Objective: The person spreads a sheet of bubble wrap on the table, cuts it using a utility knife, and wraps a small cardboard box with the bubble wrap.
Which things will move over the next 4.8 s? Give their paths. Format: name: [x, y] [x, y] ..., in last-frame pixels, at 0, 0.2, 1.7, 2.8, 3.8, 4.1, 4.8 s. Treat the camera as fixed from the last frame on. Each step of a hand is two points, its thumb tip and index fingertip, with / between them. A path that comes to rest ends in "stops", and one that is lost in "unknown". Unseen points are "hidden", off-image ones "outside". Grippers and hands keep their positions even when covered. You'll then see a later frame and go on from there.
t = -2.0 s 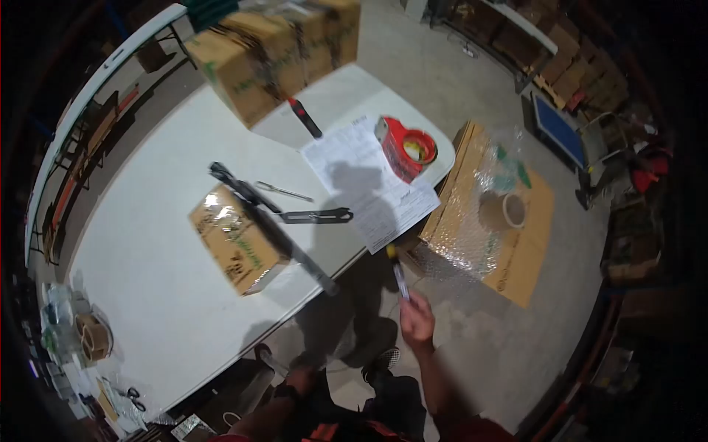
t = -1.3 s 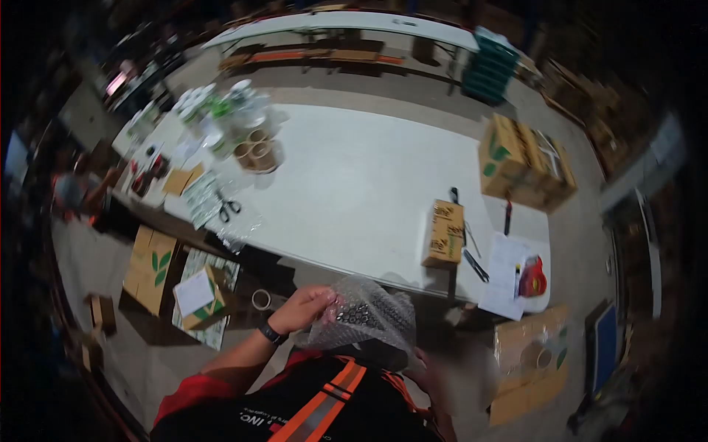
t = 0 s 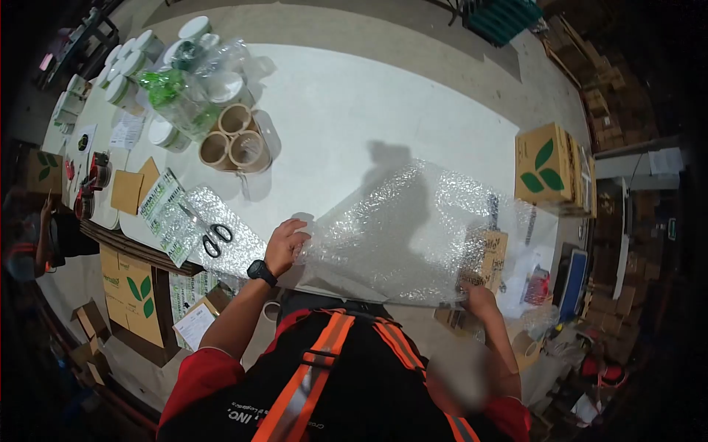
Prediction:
large bubble wrap sheet: [398, 243] [407, 245] [423, 234] [420, 232] [398, 224] [391, 219] [399, 221]
small Herbalife cardboard box: [483, 262] [483, 262] [483, 262] [485, 258] [522, 223] [353, 223] [356, 222]
left hand: [297, 243]/[306, 235] [310, 247]/[317, 235] [327, 296]/[338, 273] [320, 258]/[328, 244] [322, 282]/[325, 265] [314, 291]/[318, 279] [322, 262]/[323, 257]
right hand: [462, 303]/[464, 286] [448, 296]/[454, 275] [428, 328]/[431, 323] [476, 283]/[502, 273] [512, 267]/[544, 247] [388, 255]/[384, 219] [375, 288]/[375, 267]

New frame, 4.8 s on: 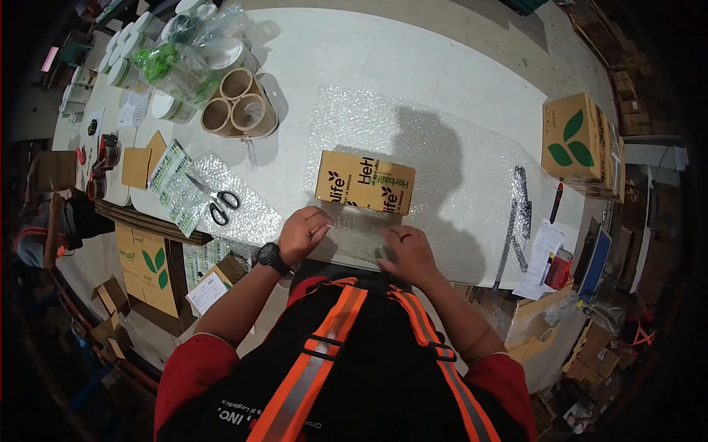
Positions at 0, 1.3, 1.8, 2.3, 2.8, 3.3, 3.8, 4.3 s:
large bubble wrap sheet: [412, 186] [407, 186] [418, 189] [411, 202] [411, 201] [415, 201] [419, 196] [403, 203]
small Herbalife cardboard box: [365, 186] [474, 170] [503, 204] [503, 204] [516, 200] [530, 218] stops
left hand: [327, 229]/[329, 224] [326, 242]/[325, 238] [327, 231]/[326, 232] [312, 248]/[308, 251] [313, 246]/[309, 250] [321, 237]/[318, 242] [326, 210]/[325, 213] [272, 292]/[273, 284]
right hand: [384, 259]/[384, 236] [476, 204]/[495, 167] [442, 267]/[447, 250] [469, 281]/[475, 269] [509, 222]/[539, 197] [453, 276]/[467, 254] [471, 270]/[470, 265] [453, 277]/[455, 269]

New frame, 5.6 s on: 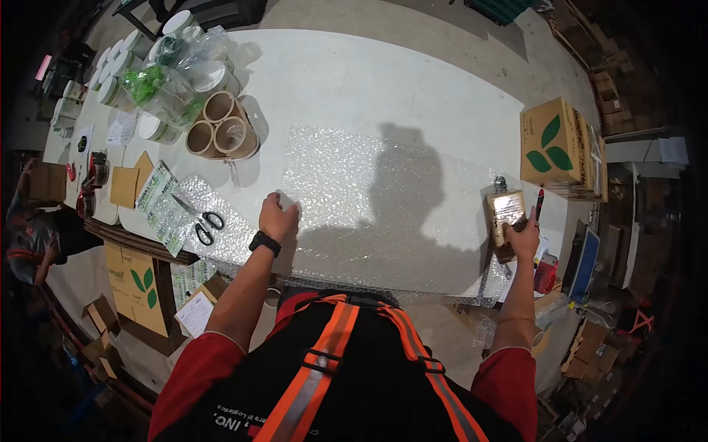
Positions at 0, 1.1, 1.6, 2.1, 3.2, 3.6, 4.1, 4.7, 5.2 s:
large bubble wrap sheet: [393, 210] [374, 208] [374, 208] [380, 209] [414, 257] [433, 241] [439, 225] [419, 217] [397, 208]
small Herbalife cardboard box: [507, 224] [446, 186] [444, 227] [445, 232] [532, 257] stops
left hand: [292, 207]/[278, 197] [284, 214]/[269, 203] outside [294, 246]/[298, 219] [366, 305]/[371, 303] [406, 306]/[401, 285] [382, 239]/[373, 223] [360, 250]/[356, 240] [308, 217]/[309, 226]
right hand: [503, 229]/[531, 207] [437, 198]/[474, 165] [437, 240]/[475, 209] [443, 252]/[477, 224] [432, 337]/[446, 307] [481, 285]/[479, 276] [505, 261]/[501, 255] [458, 239]/[454, 238] [462, 239]/[459, 236]

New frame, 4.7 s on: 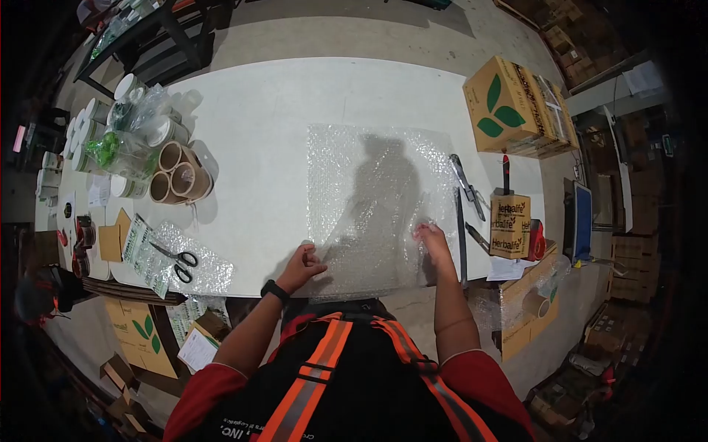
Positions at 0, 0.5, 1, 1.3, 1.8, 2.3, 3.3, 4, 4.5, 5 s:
large bubble wrap sheet: [378, 215] [352, 211] [361, 194] [361, 185] [360, 191] [363, 187] [351, 191] stops
small Herbalife cardboard box: [510, 227] [510, 227] [510, 227] [510, 227] [510, 227] [510, 227] [510, 227] [509, 225] [362, 198] [339, 209]
left hand: [319, 260]/[315, 251] [262, 238]/[266, 246] [281, 178]/[284, 186] [287, 163]/[286, 171] [290, 168]/[287, 172] [291, 165]/[288, 171] [350, 231]/[341, 204] unknown
right hand: [420, 227]/[416, 227] [421, 226]/[417, 224] [439, 175]/[436, 179] [437, 161]/[435, 165] [436, 160]/[435, 166] [438, 160]/[438, 163] [372, 230]/[382, 206] [505, 228]/[530, 218] [381, 223]/[378, 180] [350, 282]/[347, 253]

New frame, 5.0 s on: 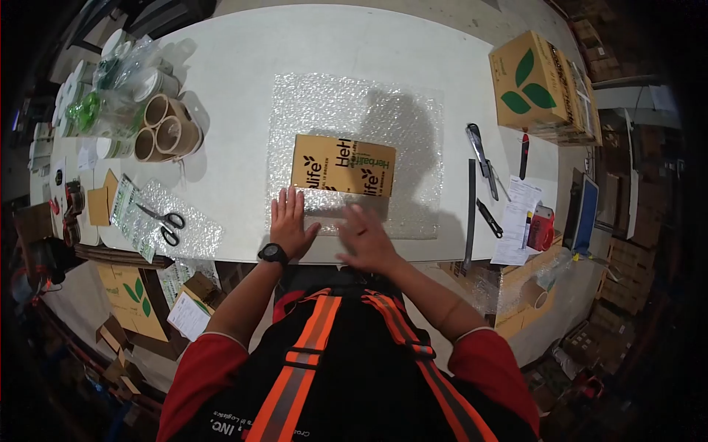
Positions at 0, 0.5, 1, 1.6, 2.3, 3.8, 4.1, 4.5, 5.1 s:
large bubble wrap sheet: [356, 155] [356, 155] [356, 155] [356, 155] [356, 155] [352, 134] [351, 131] [342, 134] [354, 153]
left hand: [318, 225]/[298, 193] [299, 230]/[297, 208] [282, 166]/[295, 159] [279, 165]/[296, 164] [283, 168]/[294, 163] [306, 186]/[302, 181] [307, 184]/[302, 182] [305, 185]/[300, 184] [309, 185]/[309, 161]
right hand: [348, 253]/[347, 222] [391, 243]/[398, 215] [393, 162]/[382, 156] [387, 153]/[375, 155] [392, 164]/[377, 161] [388, 123]/[392, 116] [356, 85]/[361, 72] [358, 98]/[361, 94] [347, 191]/[343, 157]

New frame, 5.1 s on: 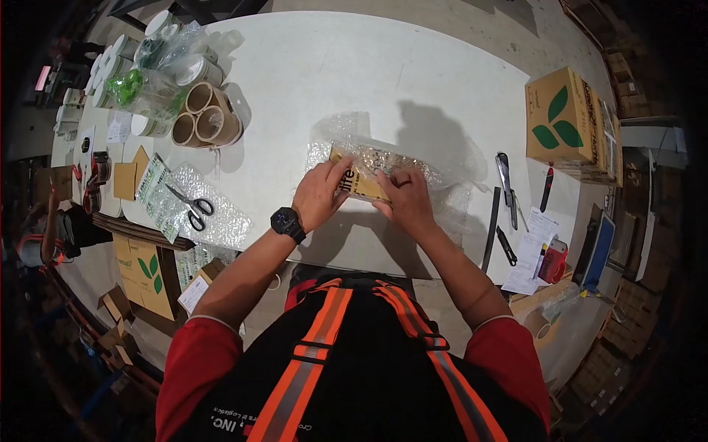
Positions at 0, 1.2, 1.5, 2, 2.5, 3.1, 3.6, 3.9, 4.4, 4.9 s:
large bubble wrap sheet: [389, 168] [412, 191] [410, 191] [399, 185] [387, 182] [385, 167] [392, 161] [392, 161] [392, 161] [387, 167]
small Herbalife cardboard box: [374, 177] [374, 177] [374, 177] [374, 177] [374, 177] [374, 177] [375, 179] [375, 179] [380, 161] [503, 198]
right hand: [381, 204]/[381, 173] [380, 199]/[386, 186] [380, 199]/[385, 186] [383, 200]/[387, 186] [540, 342]/[553, 281] [480, 197]/[473, 183] [422, 183]/[413, 182] [452, 192]/[461, 184] [397, 198]/[408, 152] [480, 210]/[502, 195]

